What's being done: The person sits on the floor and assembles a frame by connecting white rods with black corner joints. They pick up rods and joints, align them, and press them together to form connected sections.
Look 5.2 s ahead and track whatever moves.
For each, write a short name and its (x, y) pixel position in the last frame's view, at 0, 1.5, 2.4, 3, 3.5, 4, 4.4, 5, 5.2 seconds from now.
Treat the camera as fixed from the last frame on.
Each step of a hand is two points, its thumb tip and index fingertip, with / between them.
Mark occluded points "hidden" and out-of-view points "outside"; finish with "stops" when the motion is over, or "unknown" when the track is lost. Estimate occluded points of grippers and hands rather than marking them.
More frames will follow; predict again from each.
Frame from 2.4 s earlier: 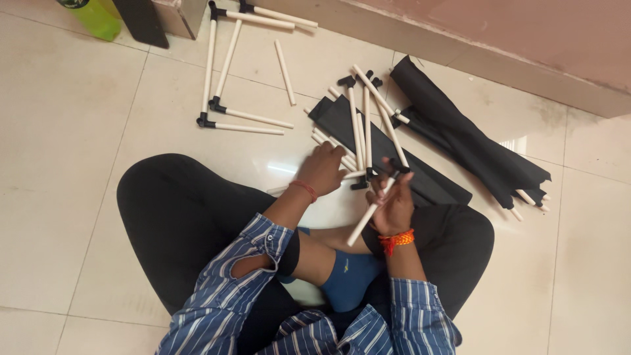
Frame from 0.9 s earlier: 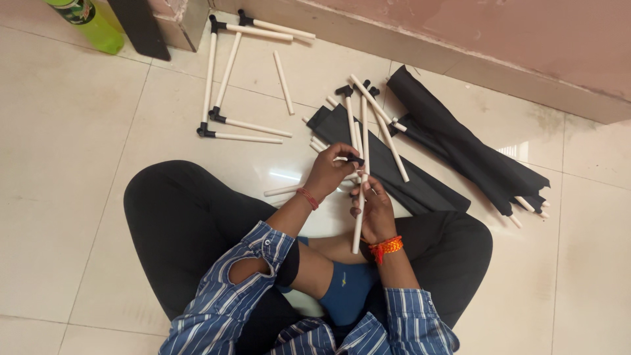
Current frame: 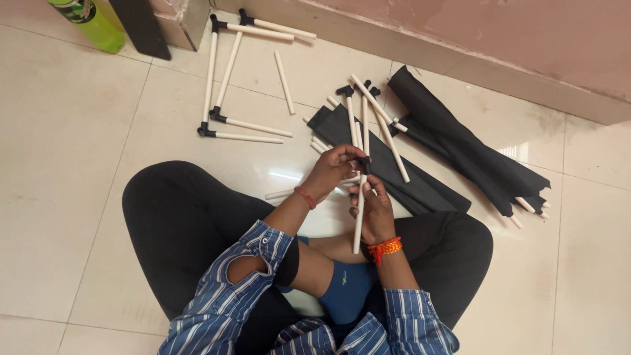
short white rod: (360, 214) (363, 214) (365, 218) (369, 208) (411, 181) (392, 187) stops
black corner joint: (364, 163) (368, 164) (369, 169) (383, 162) (449, 173) (407, 168) (406, 167) (399, 169) (398, 167)
long white rod: (299, 190) (299, 190) (299, 190) (299, 190) (339, 178) (338, 161) (337, 164) (332, 176) (333, 180)
left hand: (355, 166)/(362, 156) (358, 169)/(367, 155) (357, 175)/(369, 164) (347, 171)/(351, 149) (338, 182)/(341, 177) (350, 165)/(360, 160) (351, 168)/(361, 163) (350, 180)/(358, 171) (351, 182)/(359, 175)
right hand: (368, 185)/(364, 177) (370, 184)/(367, 176) (372, 187)/(370, 180) (385, 181)/(382, 173) (429, 180)/(441, 174) (400, 180)/(410, 164) (399, 180)/(407, 165) (395, 183)/(401, 167) (393, 179)/(403, 161)

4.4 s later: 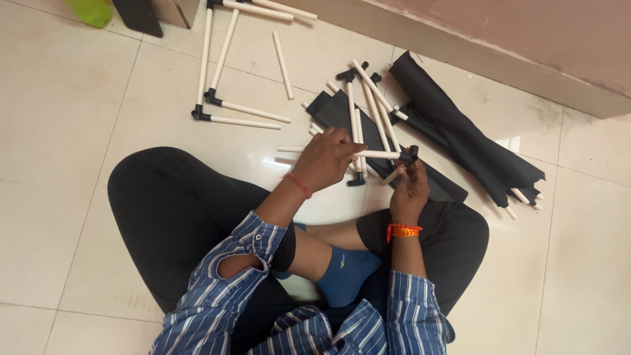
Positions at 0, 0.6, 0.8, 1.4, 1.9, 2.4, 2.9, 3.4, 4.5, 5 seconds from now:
short white rod: (393, 176) (390, 176) (390, 176) (348, 82) (383, 84) stops
black corner joint: (409, 156) (401, 158) (401, 156) (375, 79) (401, 74) (400, 71) (413, 77) (418, 81) stops
long white rod: (340, 152) (334, 164) (336, 168) (346, 151) (378, 144) (377, 140) (386, 141) stops
black corner joint: hidden hidden hidden hidden (296, 203) (312, 204) (347, 186) (351, 182) (352, 184) (350, 197)
left hand: (353, 156)/(364, 150) (351, 168)/(360, 159) (353, 170)/(361, 163) (356, 149)/(353, 127) (330, 173)/(328, 156) (315, 194)/(315, 192) (339, 187)/(357, 176) (349, 173)/(358, 167) (341, 191)/(349, 178) (337, 207)/(344, 196)
right hand: (401, 169)/(409, 154) (397, 171)/(403, 155) (395, 167)/(406, 149) (331, 198)/(327, 180) (357, 182)/(354, 164) (359, 180)/(361, 158) (365, 176)/(367, 157) stops

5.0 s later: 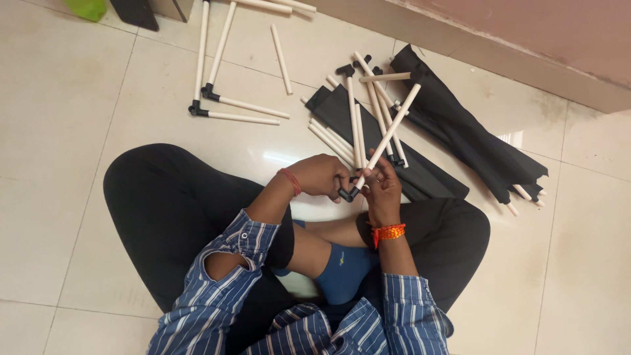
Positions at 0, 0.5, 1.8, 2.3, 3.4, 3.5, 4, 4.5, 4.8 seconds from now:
short white rod: (385, 77) (381, 73) (378, 83) (384, 75) (351, 72) (354, 72) (367, 73) (379, 74) (387, 75)
black corner joint: (418, 75) (404, 66) (411, 73) (416, 62) (351, 59) (352, 58) (364, 67) (365, 64) (424, 60)
long white rod: (387, 136) (384, 132) (395, 137) (398, 128) (353, 133) (354, 133) (361, 135) (364, 133) (409, 127)
black corner joint: (348, 193) (357, 198) (371, 203) (373, 191) (348, 206) (349, 206) (349, 213) (355, 208) (390, 190)
left hand: (336, 203)/(342, 193) (349, 209)/(350, 192) (372, 217)/(371, 200) (373, 205)/(369, 185) (363, 155)/(359, 158) (365, 156)/(359, 159) (369, 167)/(362, 168) (370, 161)/(364, 167) (314, 170)/(311, 160)
right hand: (364, 171)/(370, 152) (368, 171)/(374, 157) (382, 170)/(379, 156) (387, 178)/(404, 148) (324, 202)/(343, 172) (326, 200)/(344, 172) (326, 208)/(339, 208) (334, 203)/(342, 199) (375, 181)/(399, 155)

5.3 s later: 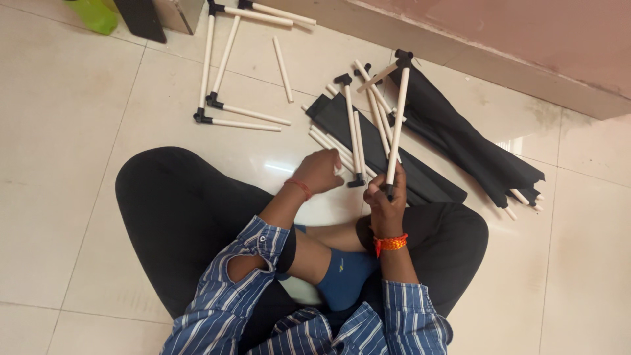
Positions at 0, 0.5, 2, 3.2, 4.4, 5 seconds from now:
short white rod: (378, 77) (382, 77) (359, 70) (396, 66) (364, 69) (369, 76)
black corner joint: (404, 59) (414, 60) (402, 61) (432, 46) (381, 46) (387, 50)
long white rod: (398, 126) (402, 123) (400, 117) (416, 114) (379, 120) (384, 119)
black corner joint: (387, 191) (385, 186) (390, 175) (388, 184) (368, 192) (373, 186)
short white rod: hidden (338, 149) (344, 154) (359, 180) (351, 188) (352, 189)
left hand: (339, 180)/(335, 168) (320, 124)/(315, 118) (320, 132)/(318, 122) (361, 194)/(343, 178) (353, 195)/(346, 189) (350, 193)/(348, 190)
right hand: (372, 188)/(390, 158) (382, 189)/(394, 155) (398, 180)/(406, 150) (391, 187)/(390, 178) (370, 186)/(382, 153) (373, 177)/(388, 146)

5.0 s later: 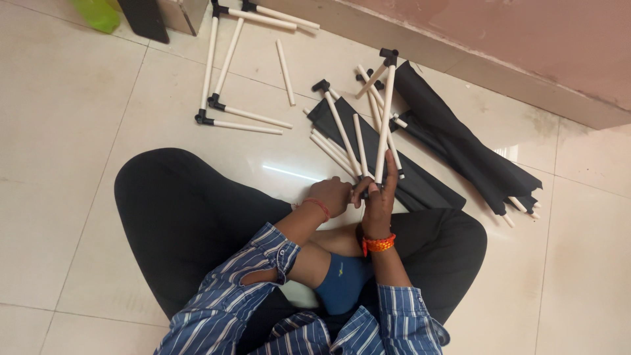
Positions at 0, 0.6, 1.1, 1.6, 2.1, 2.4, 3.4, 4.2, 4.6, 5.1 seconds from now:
short white rod: (371, 81) (375, 78) (375, 77) (361, 75) (264, 83) (270, 151) (285, 129) (273, 196) (272, 200) (272, 193)
black corner joint: (389, 56) (395, 54) (395, 54) (378, 49) (278, 58) (315, 141) (297, 104) (298, 130) (299, 134) (293, 126)
long white rod: (385, 124) (389, 119) (390, 120) (378, 122) (341, 114) (382, 155) (365, 129) (362, 155) (362, 157) (361, 144)
black corner joint: (373, 191) (374, 186) (377, 185) (372, 190) (400, 175) (437, 171) (427, 160) (423, 179) (424, 179) (423, 167)
short white rod: (351, 193) (354, 192) (354, 192) (362, 184) (370, 175) (389, 176) (398, 205) (402, 229) (401, 228) (400, 217)
left hand: (349, 197)/(347, 194) (352, 200)/(348, 193) (352, 199)/(347, 192) (346, 195)/(356, 186) (355, 179)/(359, 162) (362, 164)/(362, 155) (314, 125)/(298, 87) (311, 128)/(298, 129) (312, 133)/(300, 133) (308, 121)/(298, 122)
right hand: (373, 182)/(388, 152) (376, 181)/(368, 170) (378, 179)/(369, 174) (371, 189)/(385, 158) (376, 177)/(380, 168) (403, 175)/(419, 158) (407, 181)/(428, 160) (417, 171)/(414, 179) (418, 171)/(416, 180) (408, 177)/(430, 154)

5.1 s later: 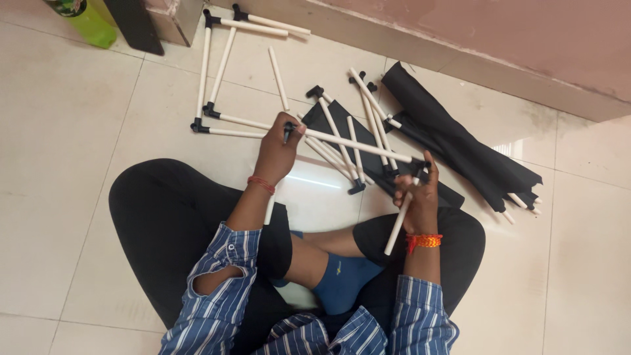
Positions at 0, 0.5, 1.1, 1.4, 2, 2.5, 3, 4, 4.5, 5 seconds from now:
short white rod: (272, 197) (269, 200) (266, 197) (270, 201) (271, 199) (272, 191) (270, 193) (273, 181) (266, 146) (254, 134)
black corner joint: (290, 130) (288, 130) (287, 128) (293, 131) (291, 130) (278, 122) (283, 123) (293, 122) (219, 102) (203, 112)
long white rod: (358, 146) (356, 147) (354, 147) (359, 152) (358, 149) (349, 128) (354, 132) (356, 140) (267, 51) (217, 59)
black corner joint: (421, 166) (420, 170) (418, 168) (422, 174) (423, 174) (417, 138) (422, 146) (418, 162) (314, 4) (236, 11)
short white rod: (400, 217) (399, 221) (403, 222) (404, 224) (405, 221) (411, 190) (412, 197) (405, 209) (350, 43) (275, 37)
left hand: (305, 125)/(296, 127) (304, 126)/(294, 128) (302, 127)/(291, 129) (308, 130)/(298, 132) (306, 127)/(298, 129) (290, 116)/(285, 121) (298, 119)/(290, 123) (295, 128)/(292, 112) (230, 108)/(220, 98) (209, 117)/(199, 111)
right hand: (407, 177)/(427, 153) (407, 187)/(422, 154) (410, 186)/(420, 155) (424, 181)/(422, 165) (432, 180)/(428, 155) (414, 173)/(415, 161) (414, 178)/(437, 151) (413, 177)/(426, 155) (420, 171)/(419, 158) (406, 170)/(407, 159)

